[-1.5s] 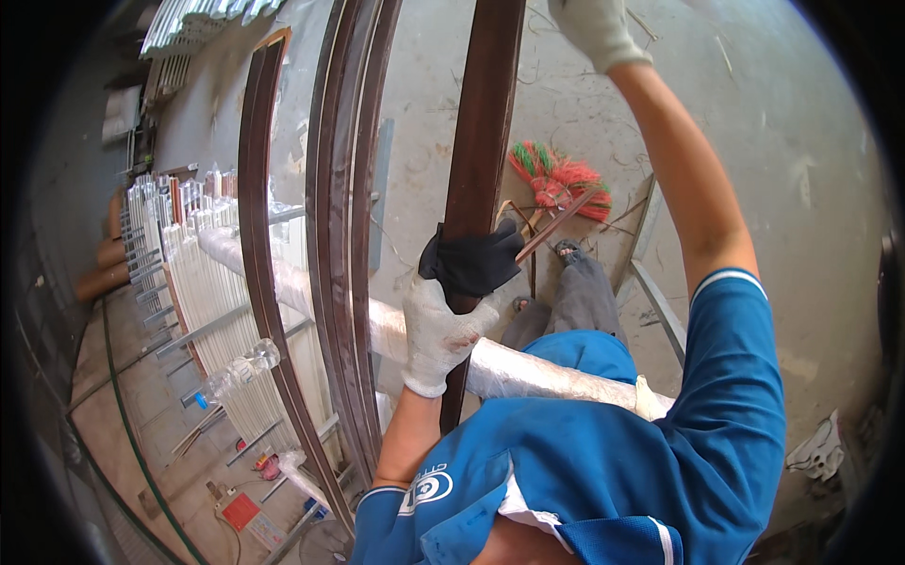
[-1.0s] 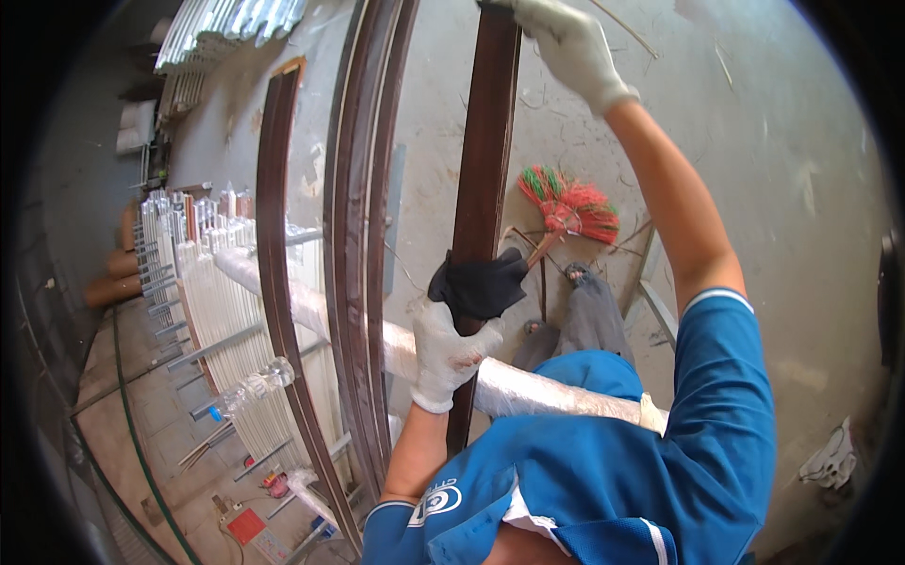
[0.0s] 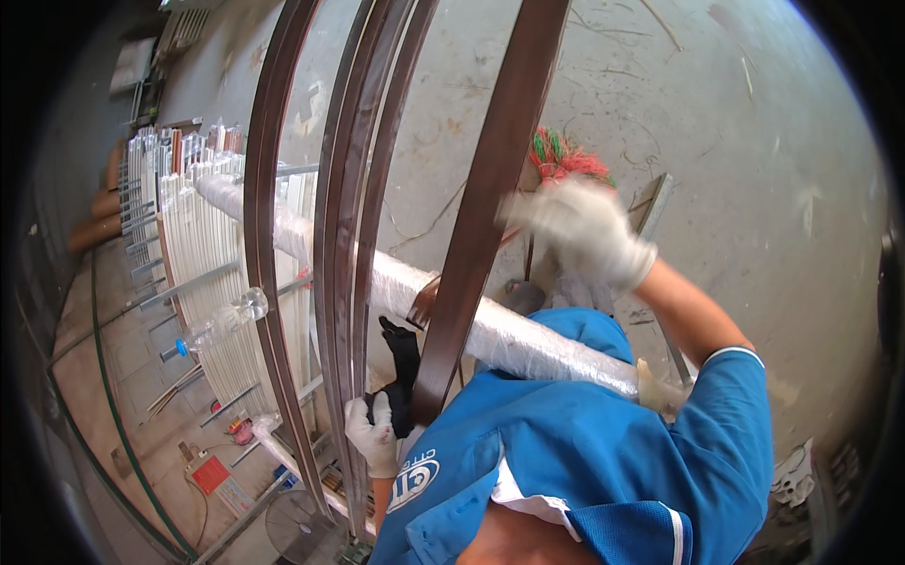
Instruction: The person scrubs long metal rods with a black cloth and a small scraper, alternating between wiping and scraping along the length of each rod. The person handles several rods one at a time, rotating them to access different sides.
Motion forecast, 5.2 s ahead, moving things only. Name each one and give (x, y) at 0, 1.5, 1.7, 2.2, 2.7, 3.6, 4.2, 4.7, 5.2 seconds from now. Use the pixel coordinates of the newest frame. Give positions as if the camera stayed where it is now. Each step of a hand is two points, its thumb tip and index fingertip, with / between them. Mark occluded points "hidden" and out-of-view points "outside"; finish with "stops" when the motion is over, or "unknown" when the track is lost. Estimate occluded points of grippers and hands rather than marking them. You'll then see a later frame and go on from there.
long dark brown metal rod: (478, 226) (467, 307) (456, 332) (452, 353) (413, 411) (453, 319) (478, 273) (461, 316) (428, 388)
black cloth: (397, 379) (441, 390) (438, 390) (429, 386) (411, 451) (446, 77) outside (506, 99) (418, 384)
left hand: (379, 395)/(371, 399) (459, 405)/(444, 379) (458, 410)/(447, 382) (451, 400)/(427, 376) (427, 496)/(419, 444) (427, 459)/(424, 413) (416, 452)/(409, 419) (423, 447)/(417, 427) (424, 435)/(423, 425)
right hand: (559, 195)/(518, 177) (467, 357)/(411, 362) (518, 197)/(454, 176) (481, 395)/(468, 387) (433, 455)/(413, 435) (469, 125)/(453, 88) outside (521, 79)/(492, 51) (436, 395)/(414, 390)

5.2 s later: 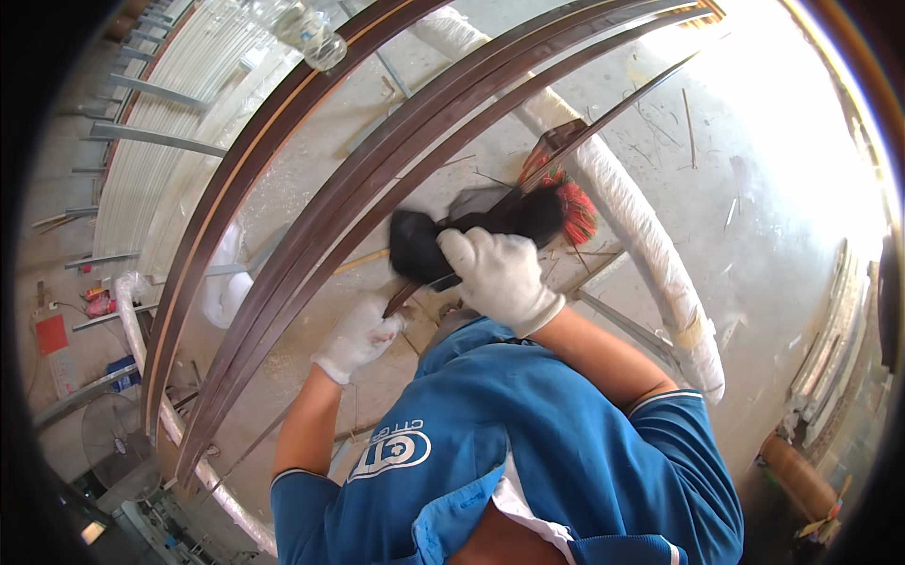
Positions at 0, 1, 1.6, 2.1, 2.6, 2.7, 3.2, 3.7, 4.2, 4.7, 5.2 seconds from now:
long dark brown metal rod: (445, 257) (429, 261) (379, 310) (350, 344) (351, 338) (348, 346) (313, 397) (328, 360) stops
black cloth: (474, 226) (551, 150) (508, 186) (355, 309) (409, 253) (356, 321) (298, 373) (361, 284) (192, 355) (322, 231) (332, 230)
left hand: (409, 317)/(402, 309) (394, 329)/(372, 322) (334, 382)/(327, 379) (347, 370)/(332, 370) (351, 362)/(336, 363) (347, 366)/(336, 366) (320, 408)/(306, 411) (312, 402)/(301, 401) (314, 403)/(299, 404) stops
right hand: (484, 251)/(465, 231) (583, 124)/(580, 101) (549, 158)/(544, 135) (398, 324)/(377, 305) (447, 249)/(424, 227) (415, 303)/(386, 288) (339, 384)/(331, 381) (400, 302)/(372, 287) (194, 251)/(177, 225) (338, 203)/(343, 155) (326, 225)/(337, 207)

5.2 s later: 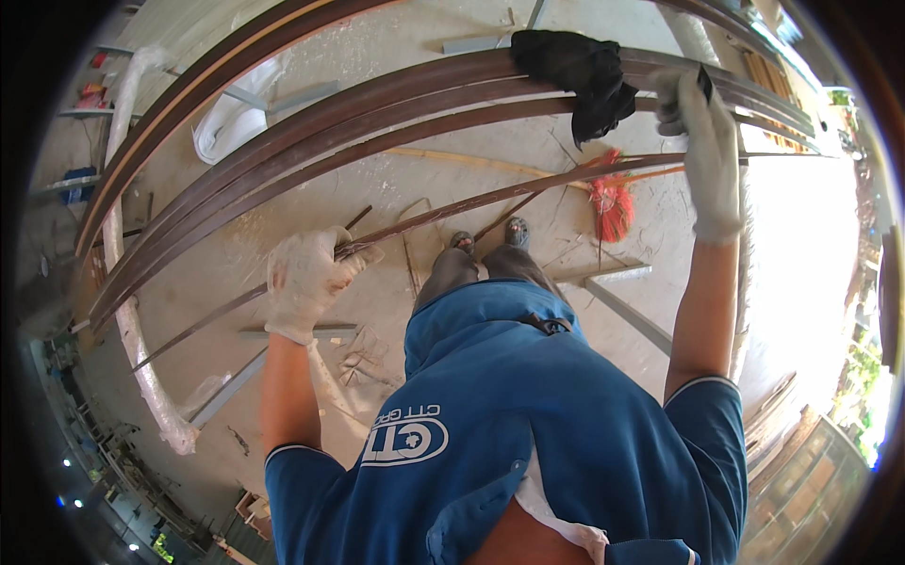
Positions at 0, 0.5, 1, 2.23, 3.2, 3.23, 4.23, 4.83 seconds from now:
long dark brown metal rod: (431, 216) (444, 227) (475, 213) (468, 204) (466, 213) (465, 212) (471, 207) (476, 213)
small black scraper blade: (704, 83) (583, 208) (618, 202) (598, 193) (573, 199) (579, 199) (603, 215) (606, 211)
left hand: (380, 257)/(344, 257) (399, 255)/(368, 241) (418, 249)/(390, 235) (408, 240)/(384, 226) (414, 246)/(389, 233) (413, 248)/(388, 235) (415, 243)/(390, 230) (433, 252)/(398, 239)
right hand: (664, 81)/(646, 74) (599, 212)/(572, 217) (623, 210)/(607, 205) (609, 192)/(599, 186) (594, 202)/(584, 196) (594, 204)/(583, 197) (593, 212)/(603, 193) (597, 212)/(603, 188)

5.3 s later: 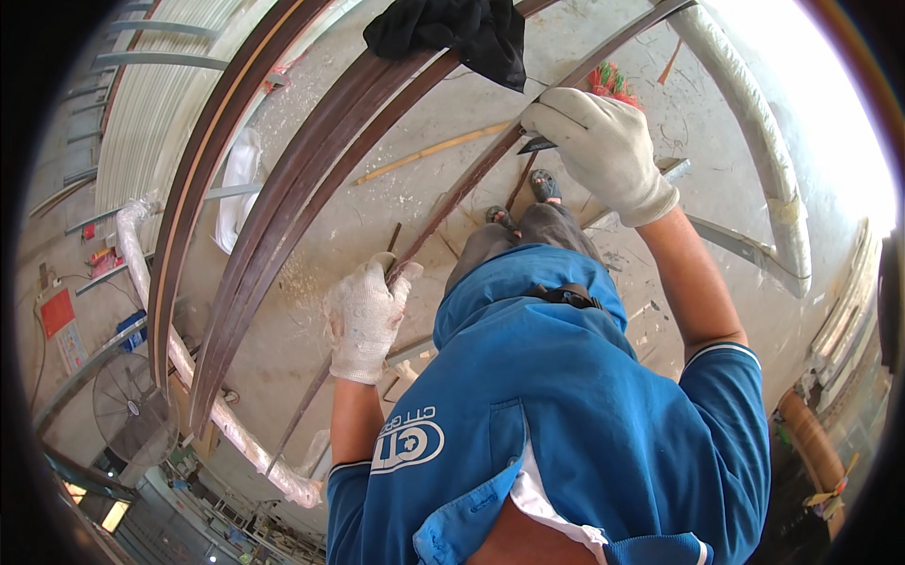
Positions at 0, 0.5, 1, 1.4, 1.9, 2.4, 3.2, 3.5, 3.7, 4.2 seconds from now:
small black scraper blade: (536, 144) (606, 130) (539, 142) (528, 166) (587, 138) (600, 128) (626, 126) (596, 123) (590, 124) (549, 133)
left hand: (420, 265)/(387, 267) (413, 259)/(382, 261) (417, 263)/(385, 268) (419, 260)/(386, 262) (417, 266)/(386, 265) (397, 272)/(375, 258) (409, 261)/(384, 254) stops
right hand: (562, 136)/(533, 117) (567, 136)/(564, 113) (560, 129)/(531, 115) (541, 167)/(524, 142) (539, 148)/(540, 145) (558, 137)/(545, 128) (598, 111)/(593, 109) (555, 133)/(550, 117) (548, 127)/(544, 120) (549, 150)/(536, 153)

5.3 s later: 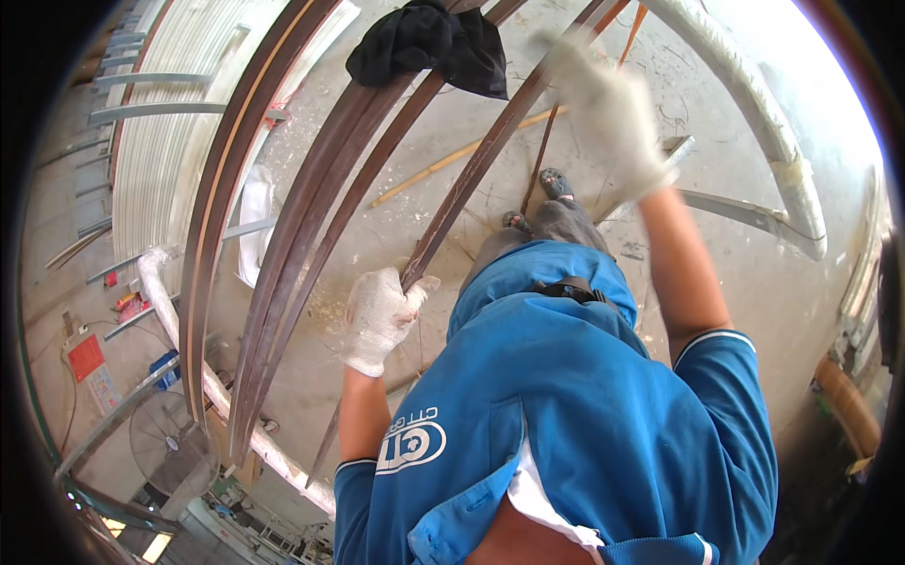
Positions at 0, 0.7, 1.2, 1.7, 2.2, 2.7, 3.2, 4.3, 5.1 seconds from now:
long dark brown metal rod: (445, 216) (448, 225) (458, 230) (406, 272) (368, 308) (380, 303) (374, 278) (358, 334) (415, 278)
small black scraper blade: hidden hidden hidden (662, 58) (475, 268) (458, 228) (508, 210) hidden hidden
left hand: (436, 281)/(409, 293) (442, 280)/(418, 291) (436, 287)/(422, 296) (372, 354)/(358, 344) (372, 333)/(353, 327) (382, 333)/(358, 320) (374, 312)/(342, 289) (334, 385)/(329, 384) (331, 408)/(318, 409)
right hand: (562, 80)/(531, 40) (495, 194)/(470, 174) (533, 194)/(489, 163) (670, 86)/(663, 59) (440, 272)/(444, 238) (458, 242)/(449, 231) (504, 222)/(492, 208) (464, 157)/(445, 142) (459, 222)/(455, 162)

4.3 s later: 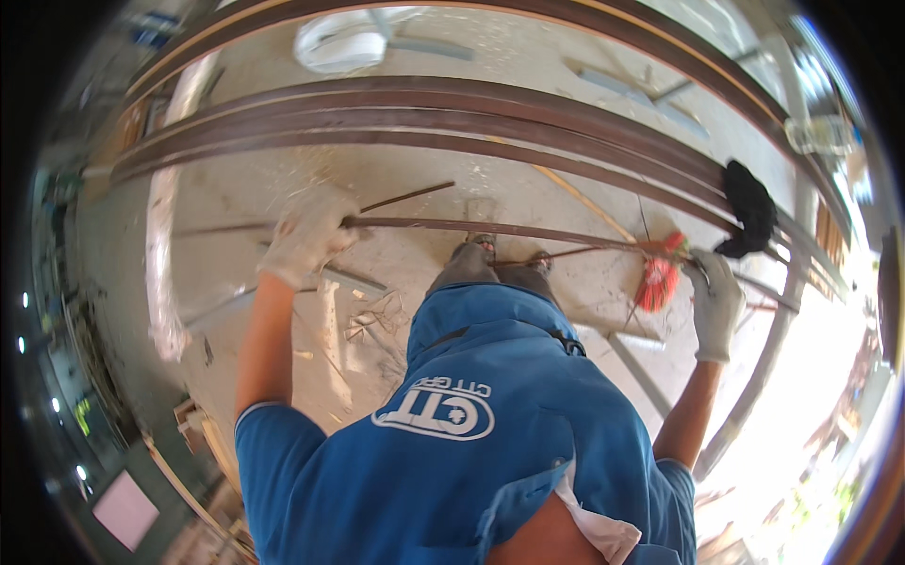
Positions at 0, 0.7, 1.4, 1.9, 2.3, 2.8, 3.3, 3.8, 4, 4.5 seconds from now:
long dark brown metal rod: (452, 225) (539, 248) (560, 203) (575, 201) stops
small black scraper blade: hidden hidden (719, 308) (750, 296) (759, 296) (760, 293) (758, 290) (761, 294) (756, 290) (758, 320)
left hand: (364, 233)/(352, 223) (347, 254)/(322, 237) (335, 238)/(290, 200) (342, 240)/(302, 215) (333, 244)/(297, 223) (333, 241)/(296, 227) (352, 240)/(306, 232) (351, 238)/(304, 229) (354, 235)/(308, 224) (346, 231)/(304, 221)
right hand: (692, 269)/(698, 252) (701, 317)/(715, 286) (720, 312)/(716, 295) (755, 303)/(747, 291) (764, 303)/(758, 290) (763, 300)/(760, 289) (762, 299)/(757, 289) (763, 300)/(760, 290) (760, 298)/(760, 290) (758, 291)/(770, 293)

